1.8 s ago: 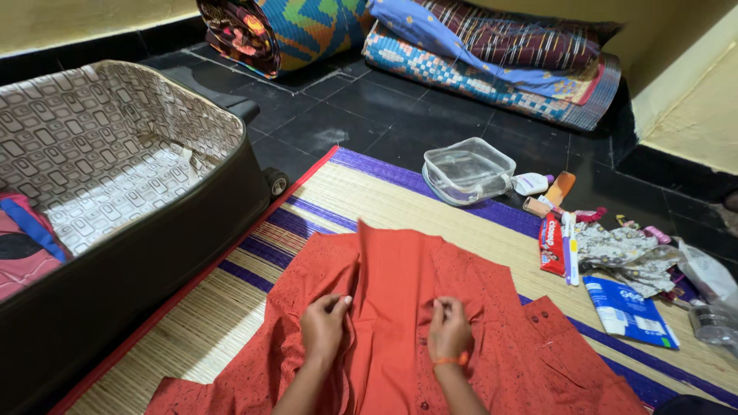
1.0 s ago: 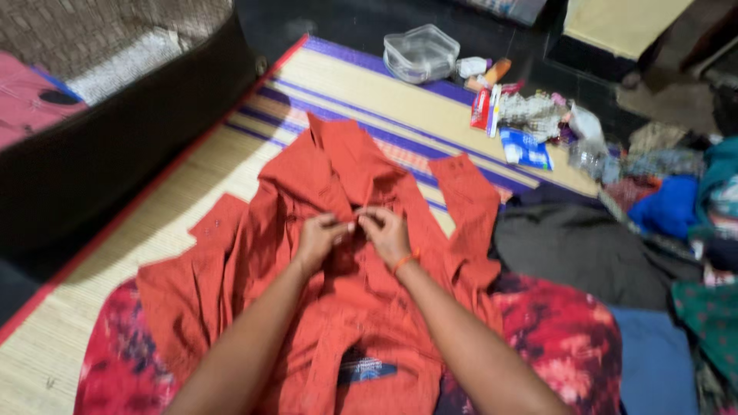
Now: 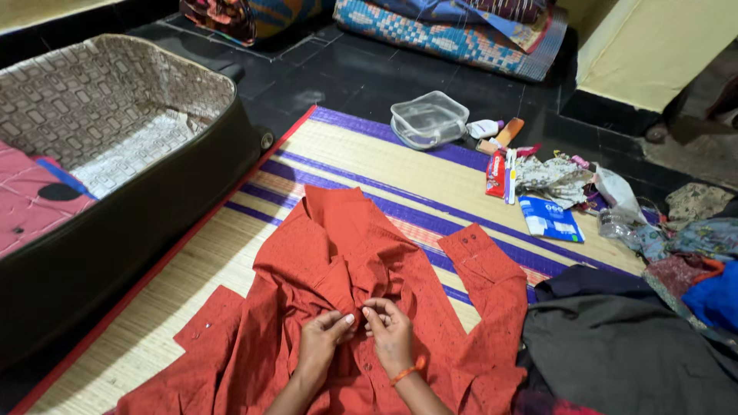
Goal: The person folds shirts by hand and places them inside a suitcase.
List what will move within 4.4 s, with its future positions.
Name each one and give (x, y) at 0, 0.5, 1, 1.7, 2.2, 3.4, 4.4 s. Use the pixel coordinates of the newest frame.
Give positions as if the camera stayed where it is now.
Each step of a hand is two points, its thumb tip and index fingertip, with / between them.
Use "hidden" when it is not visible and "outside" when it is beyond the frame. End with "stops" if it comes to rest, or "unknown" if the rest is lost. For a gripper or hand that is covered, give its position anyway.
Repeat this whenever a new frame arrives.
left hand: (351, 316)/(353, 322) (332, 297)/(335, 301) (350, 309)/(349, 307) (354, 309)/(351, 302) (351, 308)/(351, 303) (351, 319)/(348, 314) (358, 321)/(345, 310)

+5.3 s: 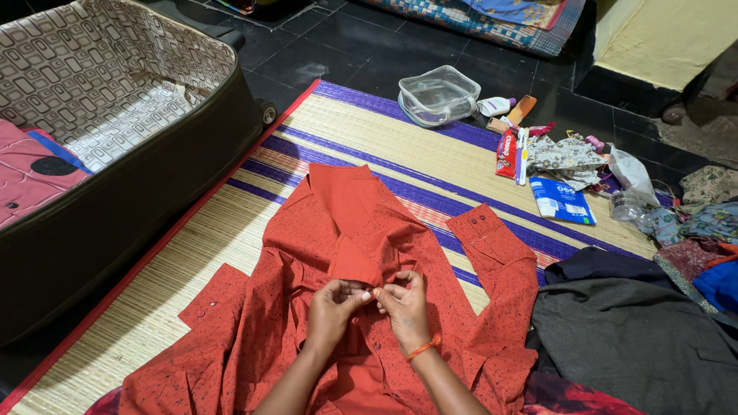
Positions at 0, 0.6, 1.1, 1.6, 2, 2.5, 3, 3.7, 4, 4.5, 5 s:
red speckled button-up shirt: (364, 327) (365, 330) (364, 332) (371, 298) (368, 319) (373, 322) (374, 319) (369, 311) stops
left hand: (365, 295)/(360, 288) (369, 300)/(368, 295) (361, 290)/(367, 290) (345, 242)/(323, 215) (367, 325)/(352, 315) (379, 344)/(355, 310) (369, 336)/(354, 320) (356, 297)/(363, 294) (367, 288)/(369, 289) (368, 291)/(368, 287) (367, 294)/(368, 289)
right hand: (378, 290)/(396, 276) (379, 295)/(394, 279) (378, 291)/(391, 281) (404, 177)/(418, 157) (391, 299)/(392, 291) (387, 323)/(392, 315) (391, 326)/(396, 322) (381, 298)/(382, 295) (376, 295)/(374, 291) (377, 291)/(377, 285) (377, 292)/(377, 285)

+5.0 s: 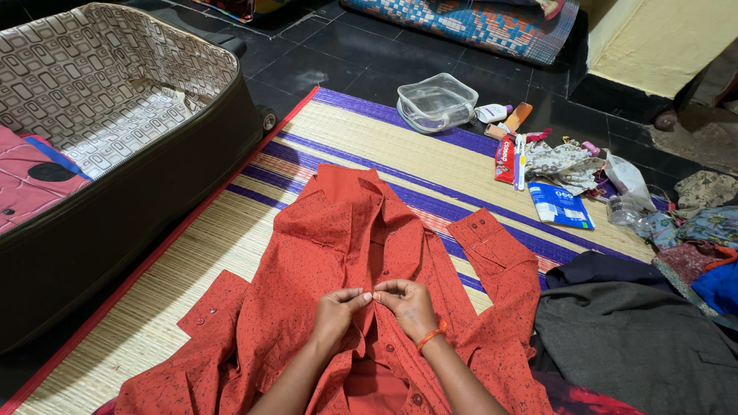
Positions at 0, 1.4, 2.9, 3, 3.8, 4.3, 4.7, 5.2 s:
red speckled button-up shirt: (369, 318) (370, 319) (374, 318) (372, 323) (361, 390) (357, 385) (353, 350) (376, 319)
left hand: (367, 298)/(368, 293) (369, 303)/(371, 299) (363, 303)/(360, 292) (369, 316)/(360, 303) outside outside outside (303, 323)/(286, 334)
right hand: (377, 295)/(377, 289) (379, 298)/(381, 288) (391, 301)/(403, 289) (387, 309)/(399, 294) outside outside (492, 362)/(481, 354) (457, 284)/(452, 285)

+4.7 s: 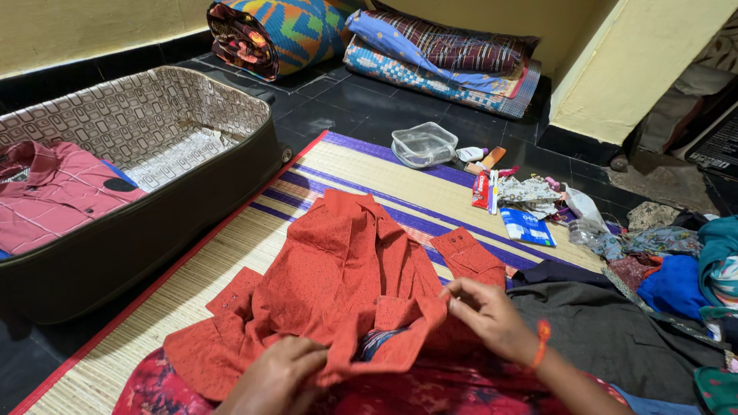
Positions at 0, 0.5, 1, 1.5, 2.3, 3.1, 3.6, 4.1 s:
red speckled button-up shirt: (352, 300) (370, 292) (363, 292) (362, 287) (383, 125) (388, 171) (390, 189) (367, 214)
left hand: (318, 380)/(327, 358) (316, 289)/(302, 299) (297, 295)/(294, 279) (299, 274)/(271, 265) (263, 25)/(245, 3) unknown
right hand: (448, 304)/(442, 302) (432, 269)/(429, 272) (438, 279)/(439, 278) (452, 288)/(451, 273) (656, 49)/(639, 32) unknown

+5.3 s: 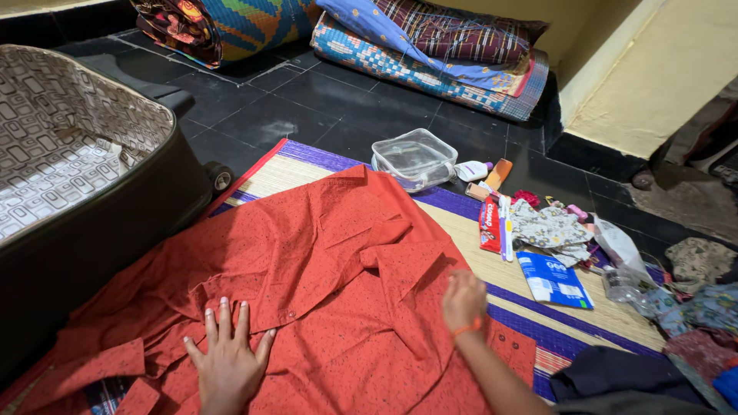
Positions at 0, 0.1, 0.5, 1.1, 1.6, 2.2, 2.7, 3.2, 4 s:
red speckled button-up shirt: (329, 300) (330, 294) (327, 297) (315, 284) (317, 264) (322, 318) (318, 317) (331, 329) (329, 331)
left hand: (270, 331)/(239, 303) (271, 329)/(240, 301) (278, 329)/(248, 296) (278, 328)/(249, 294) (276, 273)/(261, 236) (287, 339)/(265, 299) (279, 343)/(259, 300) (410, 327)/(406, 309) (402, 309)/(404, 317)
right hand: (449, 279)/(451, 277) (451, 271)/(466, 262) (491, 291)/(501, 281) (426, 250)/(425, 245) (442, 257)/(451, 245) (462, 326)/(471, 321) (431, 321)/(435, 321) (439, 325)/(435, 317) (416, 315)/(413, 311)

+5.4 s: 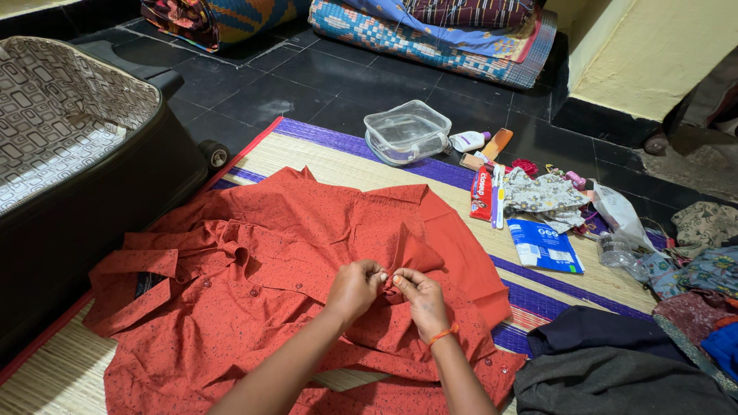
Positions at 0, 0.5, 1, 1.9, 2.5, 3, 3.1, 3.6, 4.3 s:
left hand: (383, 273)/(381, 274) (387, 269)/(389, 274) (385, 269)/(383, 272) (375, 247)/(376, 252) (384, 241)/(384, 249) (384, 246)/(384, 251) (386, 248)/(385, 253) (382, 243)/(382, 249) (388, 256)/(390, 258)
right hand: (397, 278)/(393, 274) (397, 272)/(394, 270) (396, 278)/(393, 272) (456, 286)/(462, 275) (435, 291)/(441, 269) (442, 284)/(454, 296) (451, 278)/(459, 261) (473, 314)/(467, 282) (439, 283)/(442, 277)

